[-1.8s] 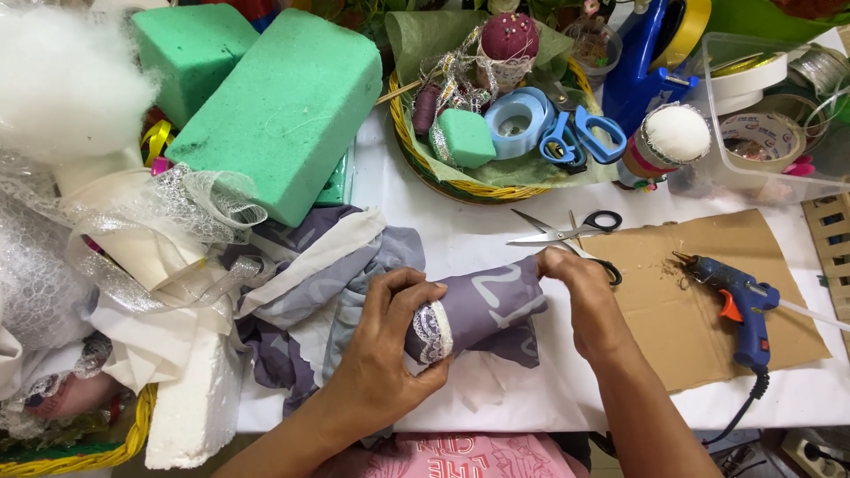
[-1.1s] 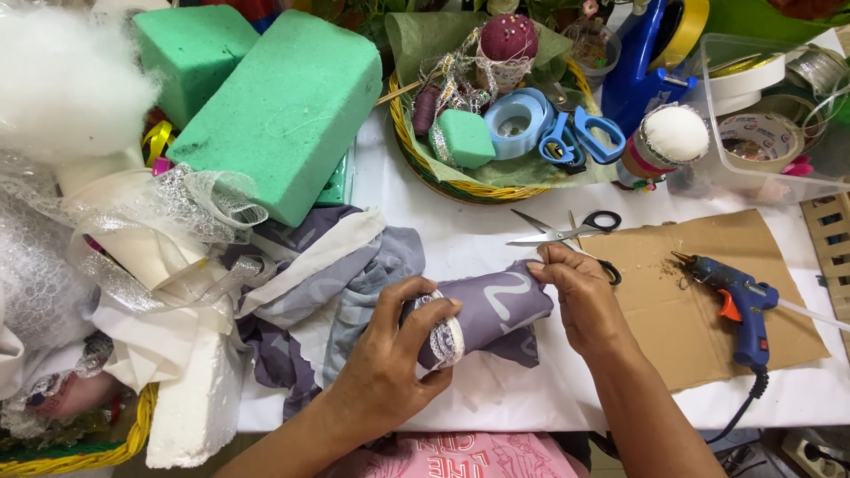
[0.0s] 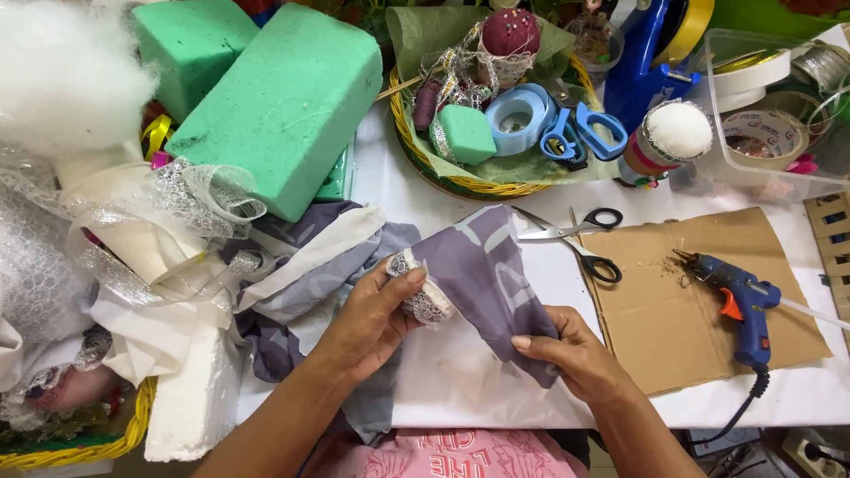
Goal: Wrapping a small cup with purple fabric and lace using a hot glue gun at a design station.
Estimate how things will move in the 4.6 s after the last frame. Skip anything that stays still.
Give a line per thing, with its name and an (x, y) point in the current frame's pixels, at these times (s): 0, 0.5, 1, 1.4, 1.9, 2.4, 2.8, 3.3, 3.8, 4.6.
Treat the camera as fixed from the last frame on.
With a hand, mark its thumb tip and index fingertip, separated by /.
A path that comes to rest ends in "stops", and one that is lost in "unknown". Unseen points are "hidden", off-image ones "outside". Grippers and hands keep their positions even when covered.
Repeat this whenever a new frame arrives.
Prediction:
cup wrapped in purple fabric and lace: (458, 266) (470, 273) (474, 288) (468, 279) (454, 272) (454, 276) (453, 273) (452, 272) (457, 265) (456, 274)
left hand: (421, 271)/(422, 265) (432, 275)/(442, 277) (444, 295)/(416, 263) (450, 321)/(441, 264) (440, 306)/(433, 266) (440, 308)/(431, 260) (439, 307)/(428, 275) (443, 307)/(425, 276) (452, 313)/(430, 277) (448, 316)/(432, 288)
right hand: (514, 341)/(543, 351) (535, 315)/(540, 319) (513, 328)/(533, 340) (522, 331)/(536, 344) (524, 331)/(526, 347) (519, 362)/(519, 363) (518, 355)/(519, 360) (492, 324)/(509, 293) (473, 288)/(474, 283) (487, 306)/(483, 308)

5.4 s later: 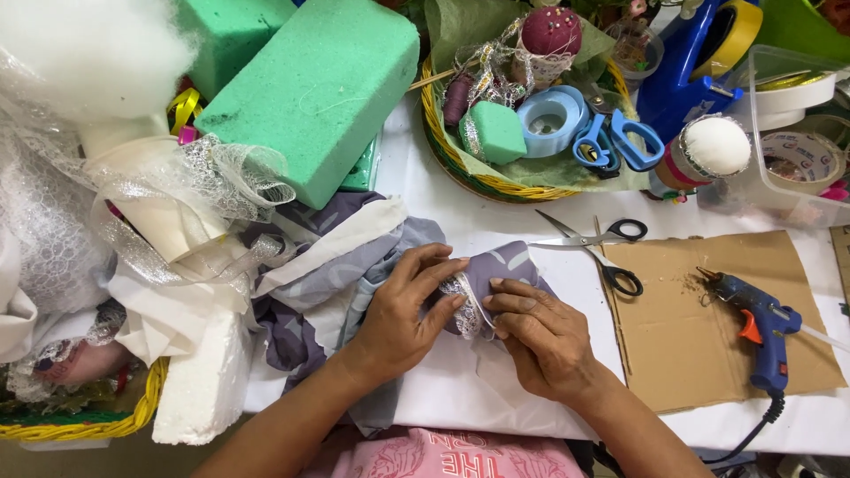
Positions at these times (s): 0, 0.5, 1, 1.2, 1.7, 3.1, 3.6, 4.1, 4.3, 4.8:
cup wrapped in purple fabric and lace: (485, 285) (487, 282) (491, 278) (490, 277) (479, 268) (479, 313) (478, 312) (475, 308) (475, 309) (472, 315)
left hand: (460, 294)/(463, 259) (462, 288)/(461, 277) (479, 319)/(477, 288) (477, 326)/(479, 298) (466, 304)/(472, 291) (459, 335)/(453, 286) (456, 328)/(454, 289) (452, 320)/(448, 281) (457, 316)/(451, 282) (461, 331)/(460, 288)
right hand: (506, 321)/(499, 329) (506, 323)/(502, 331) (506, 324)/(503, 329) (503, 322)/(499, 324) (486, 301)/(486, 309) (480, 175)/(444, 131) (602, 304)/(596, 291) unknown

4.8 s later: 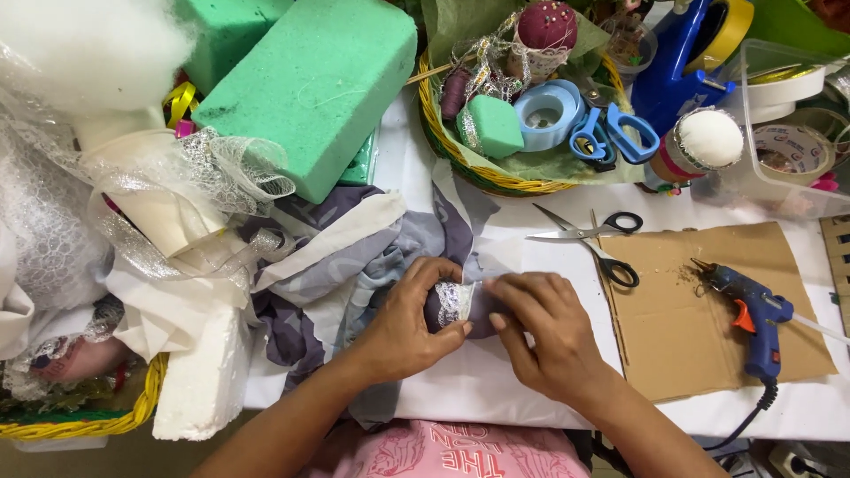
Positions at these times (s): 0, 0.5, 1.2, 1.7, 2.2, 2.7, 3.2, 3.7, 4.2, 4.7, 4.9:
cup wrapped in purple fabric and lace: (475, 308) (475, 308) (471, 312) (490, 300) (485, 301) (492, 305) (490, 296) (481, 294) (478, 290) (474, 291) (472, 296)
blue hot glue gun: (756, 300) (756, 300) (756, 300) (756, 300) (757, 302) (757, 299) (787, 298) (611, 326) (574, 320) (572, 312) (575, 307)
left hand: (464, 324)/(462, 282) (465, 328)/(466, 284) (472, 335)/(471, 286) (475, 325)/(466, 277) (470, 323)/(463, 264) (475, 322)/(481, 295) (465, 322)/(475, 323) (462, 323)/(469, 320) (461, 324)/(458, 322) (460, 330)/(450, 329) (459, 329)/(449, 333)
right hand: (495, 316)/(487, 287) (495, 304)/(494, 303) (487, 292)/(484, 300) (635, 278)/(640, 263) (738, 328)/(759, 340) (749, 338)/(764, 336) (763, 340)/(783, 319) (593, 347)/(629, 355) (564, 341)/(600, 353) (568, 340)/(588, 349) (567, 336)/(586, 341)

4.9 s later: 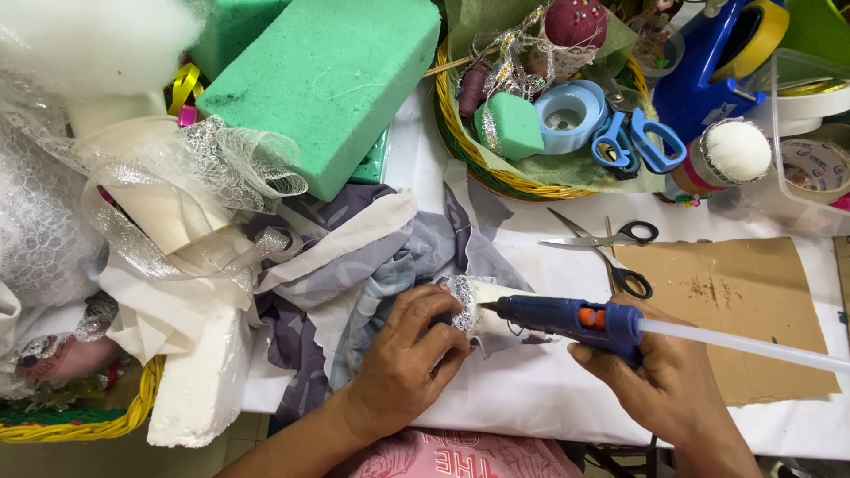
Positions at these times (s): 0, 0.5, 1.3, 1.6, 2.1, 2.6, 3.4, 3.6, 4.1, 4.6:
cup wrapped in purple fabric and lace: (483, 305) (495, 318) (499, 317) (501, 318) (502, 317) (506, 308) (502, 313) stops
blue hot glue gun: (590, 321) (574, 290) (640, 301) (623, 288) (652, 316) (678, 333) (610, 297) (603, 273) (798, 324) (796, 321)
left hand: (469, 339)/(459, 344) (470, 348)/(460, 350) (470, 348)/(462, 352) (472, 352)/(466, 345) (475, 346)/(475, 332) (478, 339)/(474, 317) (477, 345)/(475, 328) (474, 346)/(474, 329) (477, 346)/(479, 315) (477, 348)/(478, 309)
right hand: (578, 349)/(597, 355) (568, 324)/(596, 340) (629, 337)/(663, 364) (620, 319)/(614, 299) (644, 353)/(642, 340) (660, 369)/(688, 390) (605, 332)/(619, 333) (602, 308)/(606, 307) (783, 348)/(786, 344) (719, 284)/(724, 256)

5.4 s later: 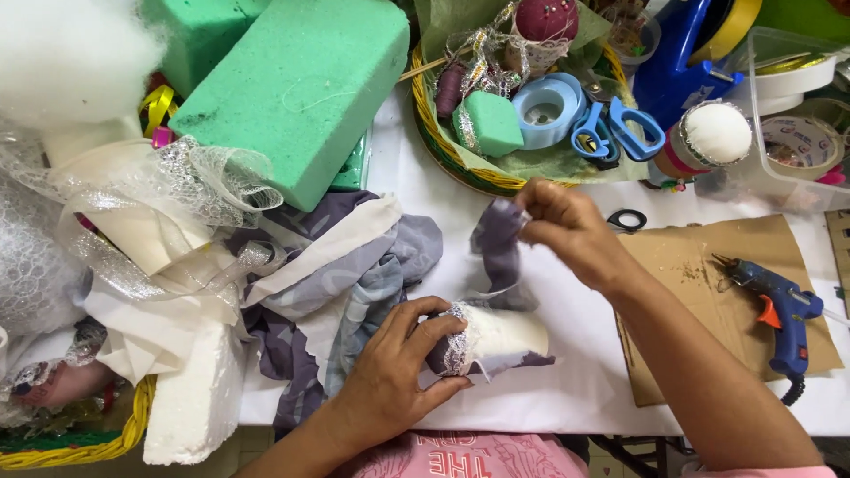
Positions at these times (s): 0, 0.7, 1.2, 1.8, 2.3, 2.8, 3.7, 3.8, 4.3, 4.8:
cup wrapped in purple fabric and lace: (489, 340) (481, 350) (485, 358) (494, 364) (495, 354) (498, 354) (491, 344) stops
left hand: (469, 379)/(457, 325) (459, 387)/(452, 325) (459, 394)/(456, 337) (461, 396)/(472, 359) (467, 384)/(479, 351) (472, 383)/(479, 347) (476, 377)/(479, 337) (477, 378)/(479, 336) (478, 380)/(482, 334) (467, 375)/(469, 321)
right hand: (518, 233)/(518, 222) (524, 233)/(509, 209) (494, 276)/(488, 273) (510, 289)/(529, 294) (513, 338)/(528, 341) (514, 334)/(526, 339) (507, 358)/(508, 356) (507, 359)/(507, 358) (494, 360)/(499, 362) (556, 340)/(547, 332)

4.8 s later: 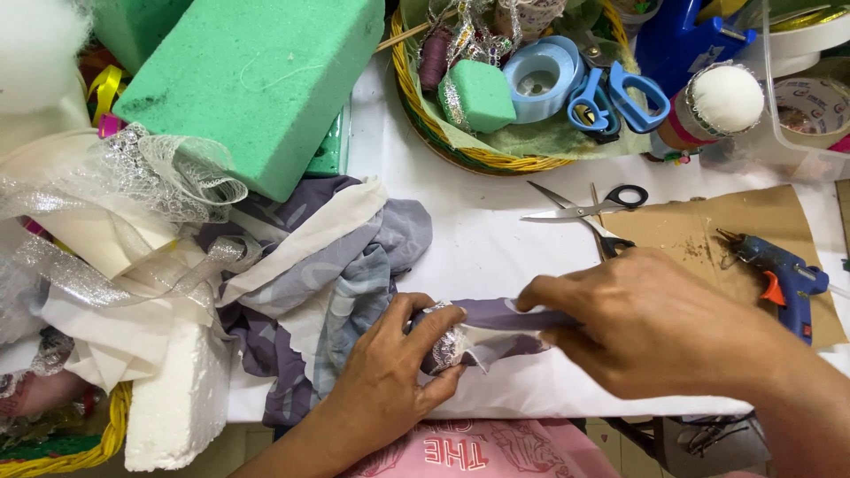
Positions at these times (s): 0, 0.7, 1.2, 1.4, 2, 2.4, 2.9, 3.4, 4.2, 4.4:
cup wrapped in purple fabric and lace: (478, 332) (475, 324) (473, 308) (468, 301) (482, 346) (481, 348) (476, 338) (463, 344) (473, 339) (468, 338)
left hand: (458, 367)/(458, 312) (444, 355)/(451, 314) (447, 345)/(458, 345) (442, 337)/(452, 335) (454, 382)/(456, 326) (444, 383)/(449, 324) (456, 370)/(454, 309) (458, 376)/(455, 315) (458, 375)/(455, 314) (460, 373)/(458, 307)
right hand: (550, 331)/(541, 323) (554, 438)/(597, 438) (549, 395)/(553, 368) (513, 374)/(529, 300) (668, 285)/(645, 265) (555, 259)/(540, 236) (494, 360)/(500, 335) (482, 324)/(485, 325) (510, 317)/(502, 304) (499, 336)/(482, 319)

